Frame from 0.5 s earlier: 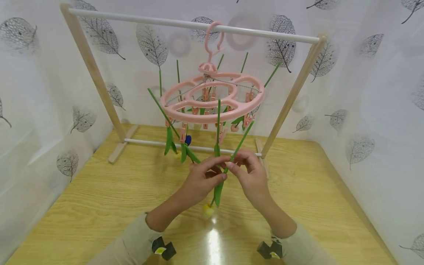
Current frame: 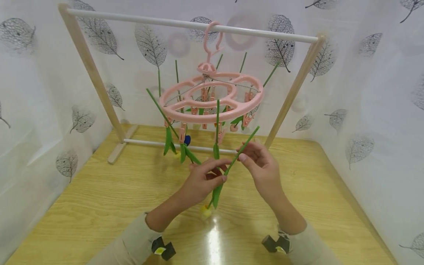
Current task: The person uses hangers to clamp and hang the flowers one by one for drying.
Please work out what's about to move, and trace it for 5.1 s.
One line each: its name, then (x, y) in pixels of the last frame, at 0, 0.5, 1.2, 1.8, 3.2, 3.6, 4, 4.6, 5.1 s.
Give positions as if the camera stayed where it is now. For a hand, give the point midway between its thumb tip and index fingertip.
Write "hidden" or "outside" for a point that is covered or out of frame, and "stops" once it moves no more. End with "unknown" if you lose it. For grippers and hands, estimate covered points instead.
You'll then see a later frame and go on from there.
yellow tulip with green stem: (227, 173) (229, 175) (229, 173) (228, 170) (217, 157) (213, 152) stops
left hand: (229, 171) (231, 174) (230, 172) (229, 171) (219, 157) (213, 152) stops
right hand: (240, 152) (243, 152) (253, 141) (264, 92) (245, 111) (231, 112) (219, 111) (217, 112) (225, 113)

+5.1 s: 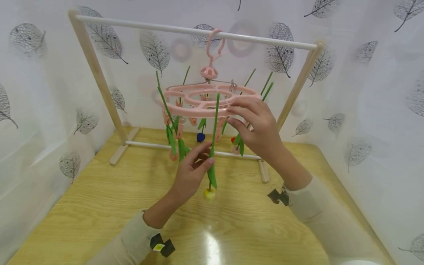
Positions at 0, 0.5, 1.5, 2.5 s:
yellow tulip with green stem: (212, 152) (213, 152) (210, 149) (218, 144)
left hand: (213, 152) (214, 152) (210, 148) (218, 144)
right hand: (227, 115) (229, 130) stops

